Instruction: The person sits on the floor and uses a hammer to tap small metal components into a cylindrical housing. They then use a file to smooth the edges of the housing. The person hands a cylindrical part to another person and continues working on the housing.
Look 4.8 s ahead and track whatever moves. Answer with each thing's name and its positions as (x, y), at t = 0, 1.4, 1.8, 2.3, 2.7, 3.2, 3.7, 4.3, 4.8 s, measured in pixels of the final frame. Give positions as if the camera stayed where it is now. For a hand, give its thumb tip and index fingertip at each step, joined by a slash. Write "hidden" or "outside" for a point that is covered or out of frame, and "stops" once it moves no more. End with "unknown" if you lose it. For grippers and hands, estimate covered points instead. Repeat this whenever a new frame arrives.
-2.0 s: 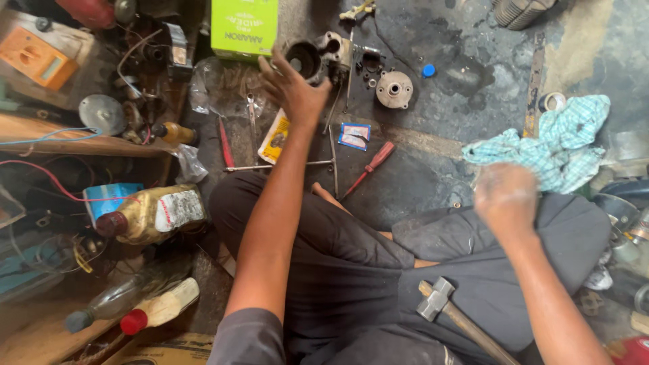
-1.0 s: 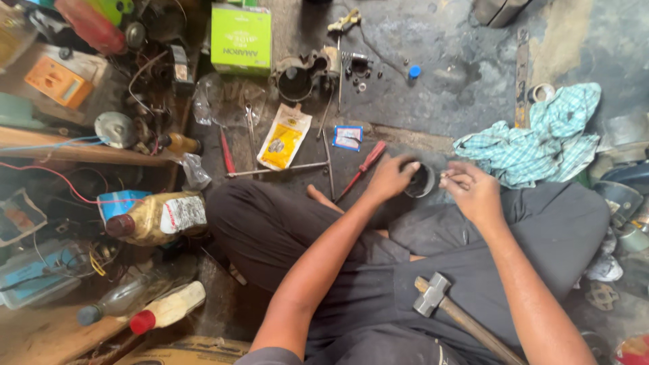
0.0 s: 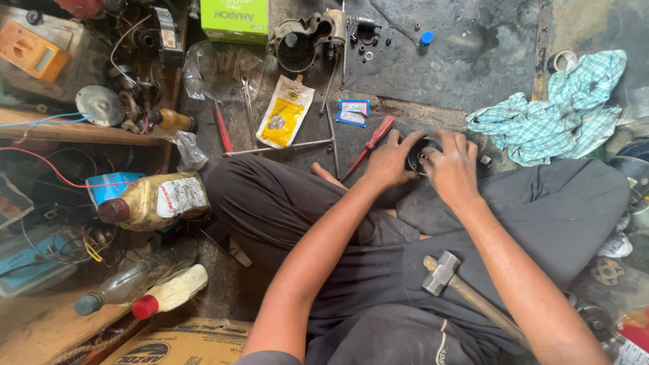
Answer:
round metal end cap housing: (423, 156) (403, 138) (400, 137) (396, 139) (395, 139) (397, 139) (396, 137) (408, 132) (412, 136)
wooden-handled hammer: (469, 294) (460, 281) (486, 169) (436, 140) (437, 138) (440, 136) (438, 137) (491, 126) (497, 107)
red-handled screwdriver: (372, 142) (360, 123) (352, 129) stops
left hand: (414, 177)/(423, 130) (397, 167)/(375, 125) (407, 162)/(395, 114) (402, 166)/(395, 117) (400, 166)/(397, 117) (401, 166)/(398, 116) (399, 165)/(400, 114) (413, 163)/(383, 118) (415, 157)/(403, 115)
right hand: (424, 163)/(427, 152) (457, 293)/(468, 274) (479, 181)/(489, 166) (421, 144)/(420, 124) (419, 144)/(419, 125) (421, 146)/(422, 128) (419, 149)/(414, 132) (461, 120)/(464, 102) (421, 139)/(424, 124)

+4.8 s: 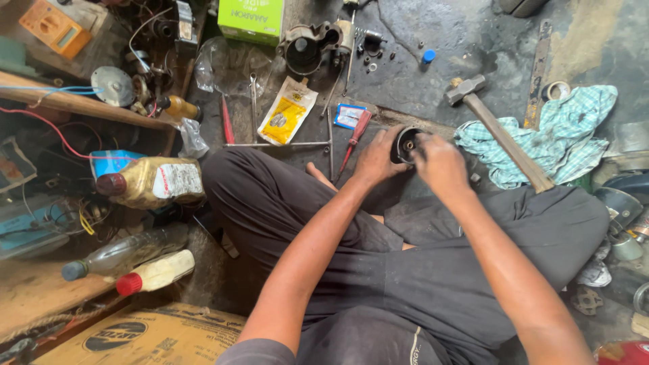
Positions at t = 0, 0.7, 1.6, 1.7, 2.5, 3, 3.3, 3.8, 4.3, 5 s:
wooden-handled hammer: (491, 124) (491, 124) (491, 124) (491, 124) (477, 122) (441, 149) (435, 149) (438, 149) (430, 152) (436, 147)
left hand: (409, 167)/(401, 125) (409, 169)/(405, 120) (402, 181)/(404, 126) (401, 177)/(413, 129) (400, 169)/(393, 114) (402, 171)/(398, 123) (402, 169)/(398, 121) stops
right hand: (416, 149)/(420, 136) (409, 152)/(409, 141) (449, 105)/(463, 90) (480, 117)/(504, 101) (462, 131)/(476, 129) (430, 157)/(444, 140) (428, 156)/(444, 144) (427, 157)/(445, 151) (428, 162)/(446, 154) (424, 155)/(442, 154)

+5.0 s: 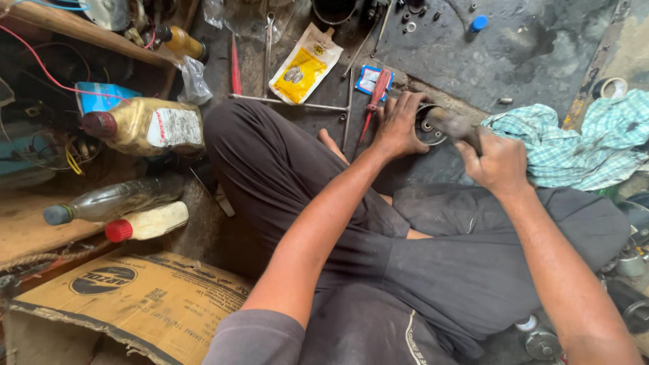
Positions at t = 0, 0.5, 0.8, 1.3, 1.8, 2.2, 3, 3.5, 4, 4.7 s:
round metal end cap housing: (430, 126) (428, 131) (427, 128) (429, 126) (430, 124) (430, 123) (439, 123) (493, 133) (456, 139) (446, 96)
wooden-handled hammer: (475, 139) (466, 137) (471, 140) (464, 136) (462, 138) (460, 138) (567, 128) stops
left hand: (424, 148)/(426, 99) (423, 153)/(422, 105) (424, 148)/(423, 104) (421, 150)/(424, 103) (423, 145)/(425, 99) (421, 145)/(424, 98) (434, 121)/(427, 104) (473, 141)/(479, 107) (466, 141)/(463, 113) (442, 96)/(432, 72)
right hand: (454, 143)/(472, 144) (453, 146)/(479, 146) (448, 145)/(473, 143) (449, 145)/(476, 144) (449, 141)/(474, 141) (448, 142)/(471, 139) (607, 223)/(647, 232) (613, 243)/(617, 261) (593, 226)/(619, 251) (600, 219)/(614, 232)

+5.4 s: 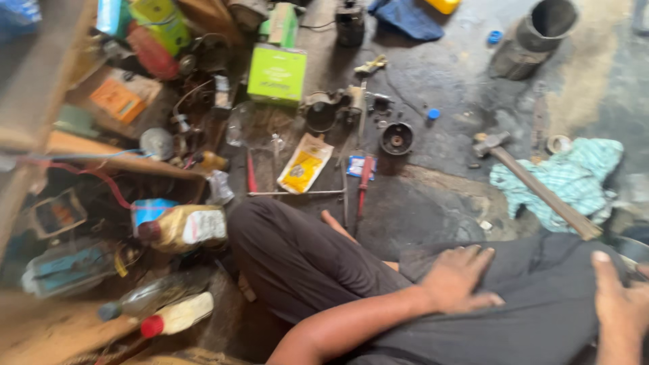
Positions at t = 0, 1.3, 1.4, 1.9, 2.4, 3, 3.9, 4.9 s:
dark cylindrical part with square metal top: (350, 24) outside outside (435, 188) (430, 201) (416, 208) (433, 197) (437, 195)
flat metal file blade with yellow end: (540, 122) (540, 122) (540, 122) (537, 99) (619, 244) (453, 224) (442, 217) (439, 217)
left hand: (497, 301)/(488, 252) (355, 14)/outside (364, 17)/outside (422, 212)/(404, 172) (411, 231)/(408, 181) (427, 231)/(411, 189) (433, 216)/(431, 175) (427, 213)/(427, 171)
right hand: (597, 262)/(621, 266) (507, 148)/(538, 144) (503, 147)/(523, 142) (522, 125)/(532, 126) outside (452, 221)/(462, 204) (438, 223)/(450, 198) (435, 218)/(446, 194)

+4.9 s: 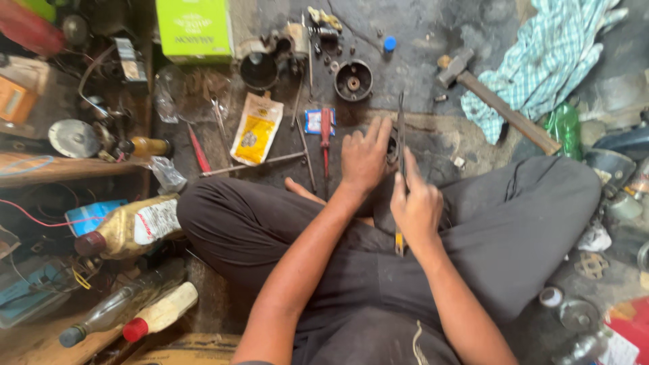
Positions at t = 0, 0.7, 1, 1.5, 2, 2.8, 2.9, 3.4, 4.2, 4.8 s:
flat metal file blade with yellow end: (401, 170) (399, 177) (399, 175) (396, 160) (394, 178) (397, 157) (397, 168) (395, 158) (401, 157) (397, 163)

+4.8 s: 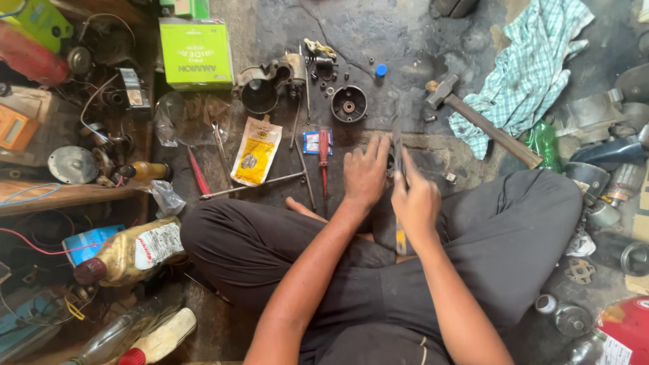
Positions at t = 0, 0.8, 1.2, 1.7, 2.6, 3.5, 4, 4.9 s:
flat metal file blade with yellow end: (399, 180) (403, 173) (404, 170) (402, 195) (402, 183) (405, 202) (403, 179) (402, 178)
right hand: (397, 181)/(404, 156) (402, 181)/(407, 157) (402, 183)/(408, 158) (401, 179)/(405, 152) (405, 195)/(410, 170) (403, 189)/(407, 160) (403, 187)/(407, 162) (399, 178)/(411, 150)

